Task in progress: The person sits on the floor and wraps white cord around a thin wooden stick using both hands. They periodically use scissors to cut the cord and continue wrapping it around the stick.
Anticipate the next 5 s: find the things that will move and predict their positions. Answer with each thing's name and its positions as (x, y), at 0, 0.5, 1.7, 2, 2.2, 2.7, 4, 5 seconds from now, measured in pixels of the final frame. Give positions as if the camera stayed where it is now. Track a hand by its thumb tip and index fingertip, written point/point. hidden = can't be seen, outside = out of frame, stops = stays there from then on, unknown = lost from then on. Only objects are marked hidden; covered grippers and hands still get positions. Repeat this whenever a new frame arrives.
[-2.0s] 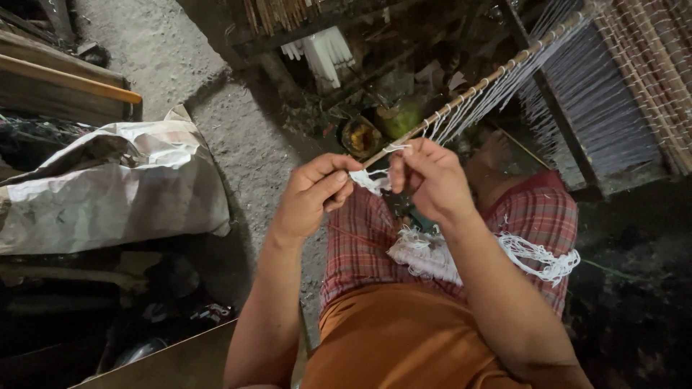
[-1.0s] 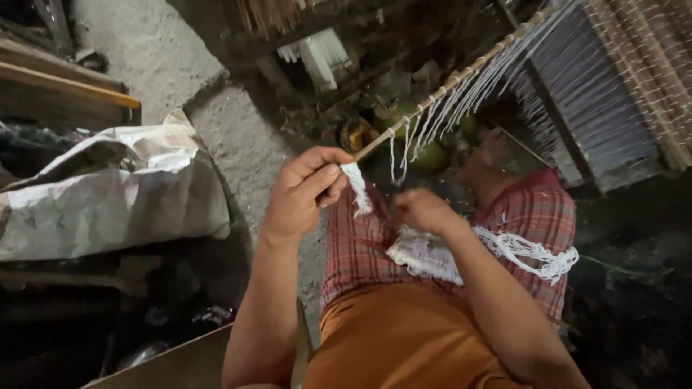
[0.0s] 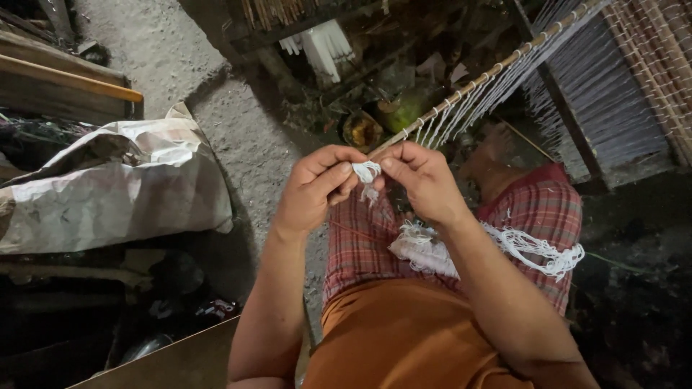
wooden stick with spaced hanging strings: (487, 76) (485, 81) (483, 82) (483, 79) (490, 84) (490, 81) (472, 44) (407, 91)
bundle of white cord loops: (368, 177) (370, 179) (370, 180) (371, 182) (371, 191) (370, 181) (344, 176) (280, 199)
left hand: (350, 166)/(363, 155) (351, 166)/(363, 157) (351, 168)/(364, 159) (350, 169)/(363, 156) (354, 169)/(368, 158) (349, 168)/(364, 156) (302, 155)/(320, 139) (222, 177)/(240, 165)
right hand: (379, 158)/(372, 161) (375, 168)/(373, 166) (400, 153)/(395, 157) (401, 153)/(392, 162) (385, 170)/(384, 171) (389, 162)/(378, 164) (409, 154)/(409, 144) outside

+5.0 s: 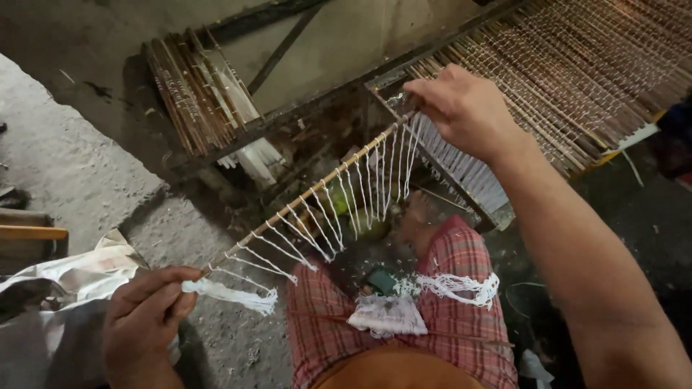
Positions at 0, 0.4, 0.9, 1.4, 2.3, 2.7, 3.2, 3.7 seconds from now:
wooden stick with spaced hanging strings: (319, 186) (321, 190) (318, 200) (332, 191) (336, 176) hidden hidden hidden
bundle of white cord loops: (230, 295) (233, 289) (233, 292) (224, 276) (215, 242) (222, 250) (276, 281) (282, 344)
left hand: (173, 287)/(189, 272) (181, 286)/(199, 273) (196, 286)/(202, 279) (211, 244)/(195, 233) (184, 216)/(187, 212) (187, 227)/(188, 229) (260, 273)/(262, 277) (267, 354)/(269, 365)
right hand: (419, 105)/(405, 89) (424, 113)/(409, 96) (457, 119)/(420, 120) (461, 138)/(438, 124) unknown

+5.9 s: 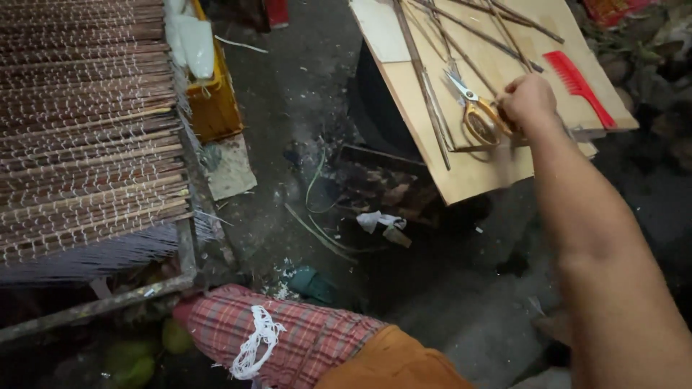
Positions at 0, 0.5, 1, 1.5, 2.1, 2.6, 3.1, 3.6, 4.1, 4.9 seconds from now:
thin wooden stick: (508, 38) (508, 35) (539, 64) (367, 60) (56, 287) (73, 278) (42, 290) (57, 275) outside outside
right hand: (498, 97)/(505, 99) (512, 84)/(507, 84) (557, 111)/(554, 111) (427, 128)/(422, 144) (171, 255)/(173, 250) (144, 256)/(156, 252) (124, 270)/(147, 266) (142, 255)/(151, 250) (248, 383)/(240, 380) (244, 381)/(247, 378)

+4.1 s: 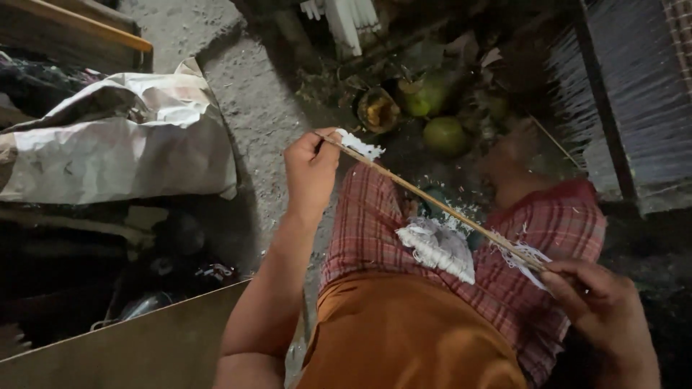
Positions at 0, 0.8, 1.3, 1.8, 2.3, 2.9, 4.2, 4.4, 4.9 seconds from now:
thin wooden stick: (432, 201) (448, 202) (443, 204) (565, 166) (422, 142) (479, 130) (472, 139) stops
bundle of white cord loops: (359, 145) (360, 151) (388, 161) (539, 199) (448, 204) (490, 195) (484, 201) (480, 201) (480, 205)
red stick loaded with white cord: (436, 251) (436, 251) (436, 251) (438, 250) (437, 233) (464, 217) (463, 225) stops
left hand: (334, 135)/(343, 142) (337, 134)/(340, 126) (379, 157)/(384, 154) (411, 246)/(419, 225) (421, 223)/(421, 204) (412, 183)/(413, 152) (401, 185)/(407, 152) (404, 186)/(408, 156) (386, 161)/(358, 129)
right hand: (547, 283)/(546, 271) (561, 285)/(558, 286) (547, 291)/(544, 287) (572, 260)/(572, 253) (488, 273)/(491, 270) (523, 268)/(523, 274) (519, 271)/(519, 283) (519, 271)/(519, 286) (520, 278)/(516, 279)

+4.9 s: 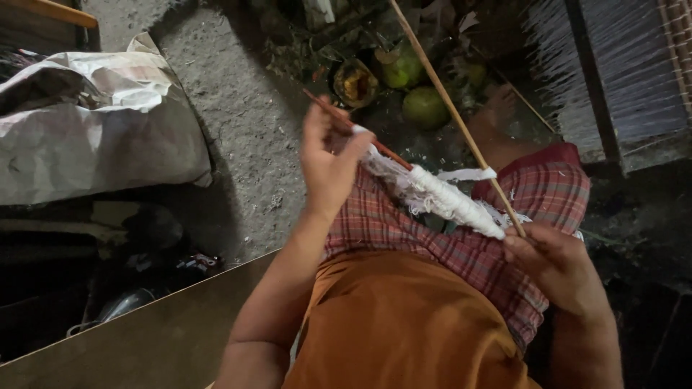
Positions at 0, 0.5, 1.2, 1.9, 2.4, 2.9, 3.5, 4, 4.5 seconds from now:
thin wooden stick: (454, 111) (439, 155) (408, 209) (405, 166) hidden hidden (455, 16) outside (364, 243)
bundle of white cord loops: (466, 175) (459, 202) (444, 223) (436, 205) (538, 76) outside (520, 126) (563, 83) (423, 204)
red stick loaded with white cord: (452, 201) (452, 229) (438, 236) stops
left hand: (368, 134)/(336, 102) (311, 131)/(317, 137) (304, 130)/(308, 130) (403, 156)/(399, 165) (429, 215)/(421, 205) (448, 189)/(436, 176) (425, 169)/(441, 162) (435, 168)/(436, 171) (444, 138)/(453, 146)
right hand: (508, 245)/(504, 246) (511, 274)/(506, 275) (502, 287)/(498, 280) (495, 254)/(490, 238) outside outside (654, 142)/(657, 125) (672, 106)/(672, 102) (482, 261)/(484, 260)

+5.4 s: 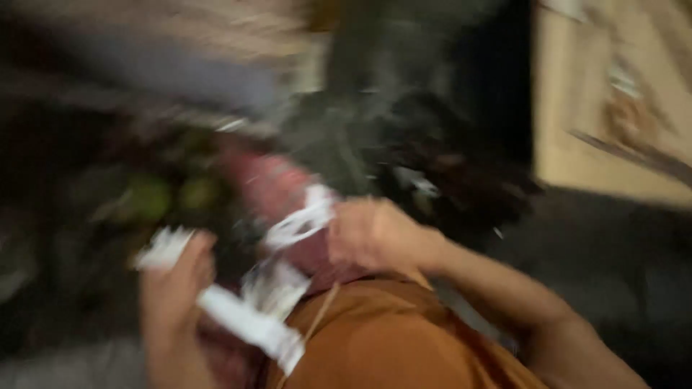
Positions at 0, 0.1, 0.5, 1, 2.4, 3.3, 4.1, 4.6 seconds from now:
thin wooden stick: (303, 340) (305, 342) (309, 332) outside outside outside outside outside
bundle of white cord loops: (222, 305) (232, 310) (235, 300) (241, 308) (239, 349) (216, 371) (229, 358) (225, 356)
orange-handled scissors: (625, 103) (625, 103) (618, 84) hidden (220, 326) (233, 294) (224, 305) (221, 304)
left hand: (205, 237)/(196, 251) (212, 240)/(218, 247) (220, 236)/(225, 248) (223, 238)/(218, 248) (245, 281)/(256, 286) (194, 289)/(195, 314) (202, 285)/(207, 315) (182, 287)/(197, 302)
right hand: (334, 254)/(335, 244) (389, 178)/(391, 179) (600, 111)/(613, 116) unknown

